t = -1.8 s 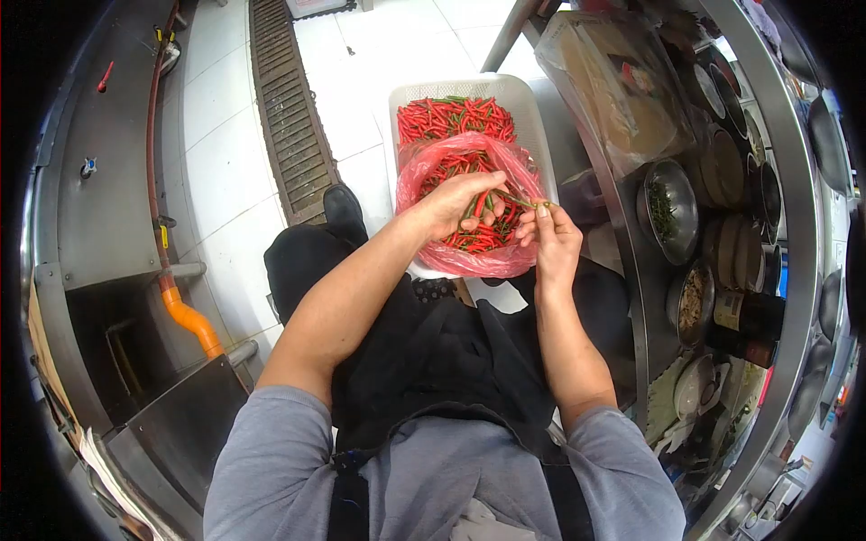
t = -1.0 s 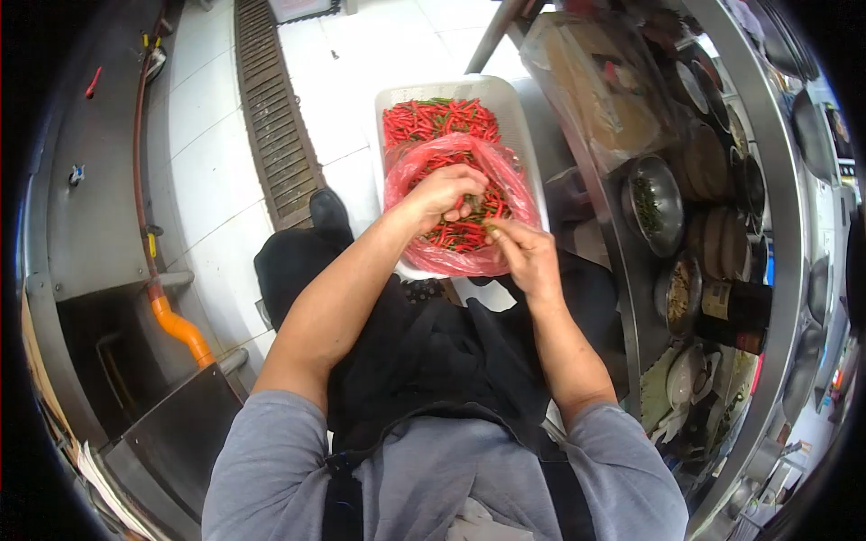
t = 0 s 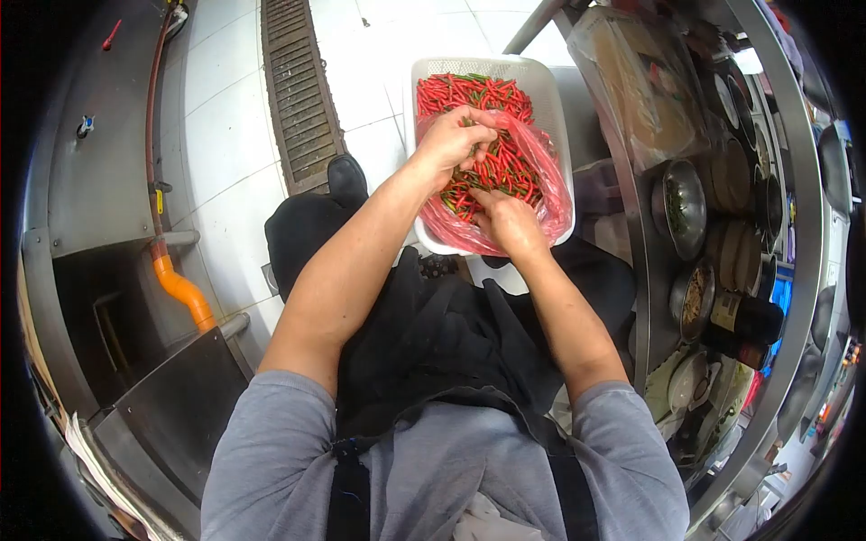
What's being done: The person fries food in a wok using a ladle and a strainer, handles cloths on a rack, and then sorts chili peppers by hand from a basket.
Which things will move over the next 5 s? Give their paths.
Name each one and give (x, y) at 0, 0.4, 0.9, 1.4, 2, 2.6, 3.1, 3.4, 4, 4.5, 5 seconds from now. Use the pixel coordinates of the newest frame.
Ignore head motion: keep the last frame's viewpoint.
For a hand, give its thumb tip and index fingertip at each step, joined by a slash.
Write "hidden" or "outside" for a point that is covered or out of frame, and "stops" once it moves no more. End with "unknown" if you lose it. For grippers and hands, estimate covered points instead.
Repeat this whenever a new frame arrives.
handful of red and green chili peppers: (472, 142) (476, 138) (474, 138) (483, 151) (497, 169) (504, 173) (492, 191) (484, 165) (505, 166) (497, 183) (507, 187)
left hand: (493, 131)/(491, 123) (499, 135)/(496, 126) (495, 136)/(493, 125) (499, 151)/(497, 145) (524, 167)/(517, 171) (530, 168)/(517, 173) (518, 180)/(507, 184) (502, 151)/(500, 155) (528, 160)/(523, 164) (525, 165)/(515, 176) (535, 180)/(529, 185)
right hand: (481, 208)/(479, 194) (472, 188)/(482, 184) (498, 177)/(505, 178) (537, 184)/(535, 186) (525, 187)/(523, 189) (524, 186)/(522, 188) (519, 208)/(514, 198) (521, 200)/(517, 191) (532, 188)/(527, 186) (517, 199)/(512, 191) (561, 182)/(557, 176)

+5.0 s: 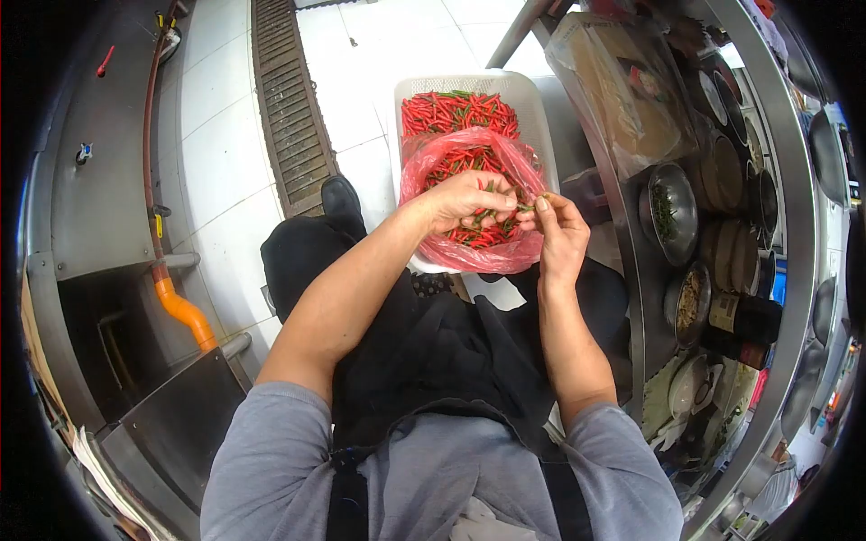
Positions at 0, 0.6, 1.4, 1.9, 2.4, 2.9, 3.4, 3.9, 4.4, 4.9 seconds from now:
handful of red and green chili peppers: (487, 206) (481, 198) (465, 173) (462, 165) (464, 167) (482, 204) (479, 193) (479, 198) stops
left hand: (514, 196)/(509, 202) (507, 179)/(503, 186) (487, 148)/(485, 151) (488, 150)/(481, 152) (489, 156)/(480, 157) (505, 201)/(503, 202) (504, 184)/(498, 186) (498, 183)/(499, 184) (502, 183)/(501, 186) (506, 189)/(492, 195)
right hand: (541, 197)/(537, 191) (521, 217)/(516, 211) (582, 205)/(585, 194) (469, 223)/(467, 214) (510, 198)/(514, 197) (540, 186)/(540, 183) (505, 210)/(501, 209) (501, 218)/(496, 215) (511, 213)/(505, 215) (503, 220)/(501, 211)

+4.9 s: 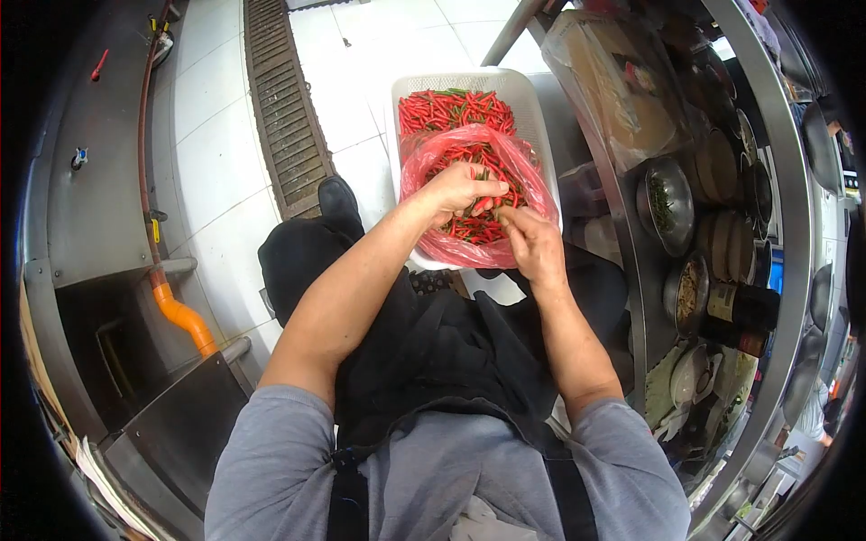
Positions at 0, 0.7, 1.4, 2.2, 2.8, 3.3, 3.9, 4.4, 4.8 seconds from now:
handful of red and green chili peppers: (480, 199) (453, 162) (447, 152) (473, 196) (471, 190) (477, 211) (485, 200) (450, 176) hidden
left hand: (507, 184)/(493, 191) (463, 125)/(462, 136) (466, 127)/(458, 129) (499, 182)/(504, 180) (497, 178)/(490, 182) (503, 189)/(496, 201) (509, 216)/(506, 210) (481, 163)/(472, 164) (514, 70)/(506, 68)
right hand: (505, 215)/(503, 207) (682, 197)/(687, 189) (445, 202)/(457, 197) (507, 201)/(509, 216) (491, 212)/(493, 209) (525, 190)/(518, 192) (525, 197)/(519, 202) (578, 213)/(574, 222) (554, 221)/(555, 221)

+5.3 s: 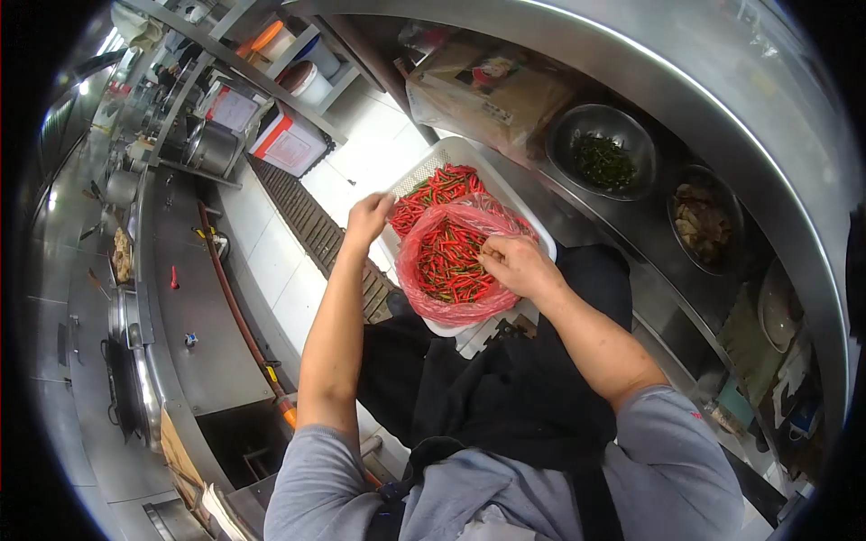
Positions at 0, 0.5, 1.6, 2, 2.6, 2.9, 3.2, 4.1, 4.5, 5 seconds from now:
pink plastic bag of chili peppers: (461, 261) (461, 261) (464, 263) (457, 265) (448, 235) (460, 258) stops
left hand: (392, 194)/(392, 198) (375, 261)/(376, 260) (420, 277)/(411, 256) (407, 266)/(410, 251) (375, 216)/(380, 207) (406, 261)/(407, 253) (433, 289)/(417, 291) (439, 292)/(432, 275) (414, 296)/(393, 280) (407, 269)/(406, 254)
right hand: (485, 254)/(490, 252) (613, 142)/(614, 130) (508, 251)/(513, 233) (503, 242)/(503, 233) (513, 197)/(501, 195) (507, 214)/(505, 204) (500, 238)/(509, 209) (520, 237)/(516, 226) (514, 259)/(518, 228) (513, 263)/(513, 264)

